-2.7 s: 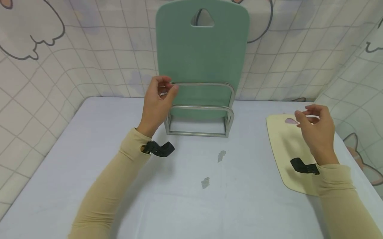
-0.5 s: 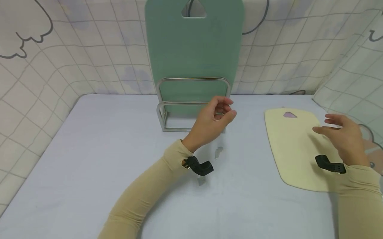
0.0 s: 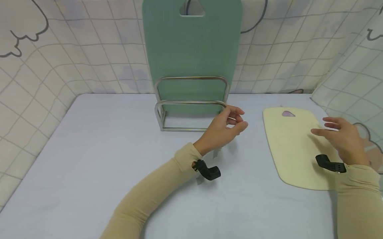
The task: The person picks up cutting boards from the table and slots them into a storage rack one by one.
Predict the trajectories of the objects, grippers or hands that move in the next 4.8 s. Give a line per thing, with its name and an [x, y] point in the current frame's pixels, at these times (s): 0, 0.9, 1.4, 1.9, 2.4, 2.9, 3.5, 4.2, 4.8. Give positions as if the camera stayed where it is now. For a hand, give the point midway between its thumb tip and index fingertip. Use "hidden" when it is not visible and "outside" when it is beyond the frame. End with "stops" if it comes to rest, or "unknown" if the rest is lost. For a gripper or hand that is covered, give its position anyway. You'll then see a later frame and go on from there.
cream cutting board: [299, 147] [299, 147] [299, 147] [299, 147] [294, 148] [290, 149] stops
left hand: [243, 119] [252, 126] [252, 123] [254, 127] [255, 128] [253, 127] [255, 129] [256, 131] [257, 131]
right hand: [312, 123] [315, 127] [315, 131] [314, 133] [312, 133] [308, 132] stops

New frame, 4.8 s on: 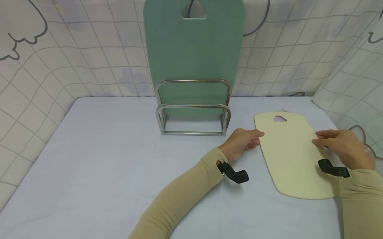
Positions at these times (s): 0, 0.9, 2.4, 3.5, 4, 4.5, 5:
cream cutting board: [292, 153] [293, 153] [288, 152] [282, 149] stops
left hand: [259, 135] [261, 138] [254, 135] [249, 133] stops
right hand: [310, 135] [310, 135] [303, 136] [299, 136] stops

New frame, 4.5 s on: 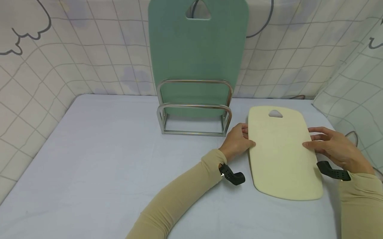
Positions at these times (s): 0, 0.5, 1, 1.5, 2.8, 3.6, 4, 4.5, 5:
cream cutting board: [282, 151] [282, 152] [282, 151] [284, 149] [281, 145] [284, 145] [285, 145] [287, 144] [288, 142]
left hand: [250, 135] [249, 134] [249, 134] [250, 132] [246, 127] [247, 124] [248, 124] stops
right hand: [299, 137] [298, 136] [299, 136] [303, 134] [301, 131] [304, 130] [307, 129] [309, 128] [310, 126]

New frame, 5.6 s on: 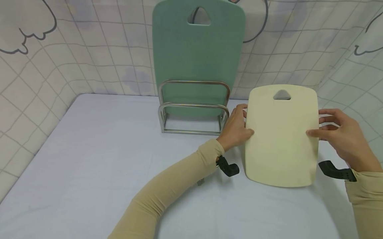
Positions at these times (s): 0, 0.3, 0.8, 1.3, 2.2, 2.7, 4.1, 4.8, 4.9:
cream cutting board: [281, 136] [281, 135] [282, 130] [282, 127] [284, 124] [284, 122] [285, 115] [283, 108] [283, 107]
left hand: [246, 118] [246, 117] [246, 114] [246, 111] [247, 109] [247, 107] [247, 100] [245, 95] [245, 94]
right hand: [304, 122] [305, 121] [307, 118] [307, 116] [309, 113] [309, 111] [312, 106] [312, 101] [312, 100]

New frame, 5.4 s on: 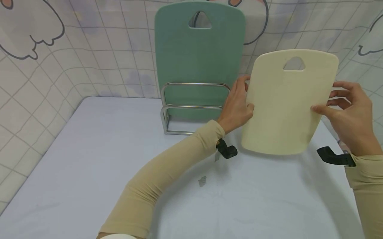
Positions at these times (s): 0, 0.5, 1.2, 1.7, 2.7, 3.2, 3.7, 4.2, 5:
cream cutting board: [285, 104] [286, 98] [284, 93] [284, 88] [282, 79] [282, 75] [282, 63] [280, 62] [278, 63]
left hand: [246, 92] [246, 88] [243, 83] [243, 79] [239, 73] [239, 70] [238, 59] [237, 60] [235, 61]
right hand: [316, 96] [316, 93] [314, 89] [315, 84] [314, 76] [313, 74] [315, 62] [314, 63] [310, 62]

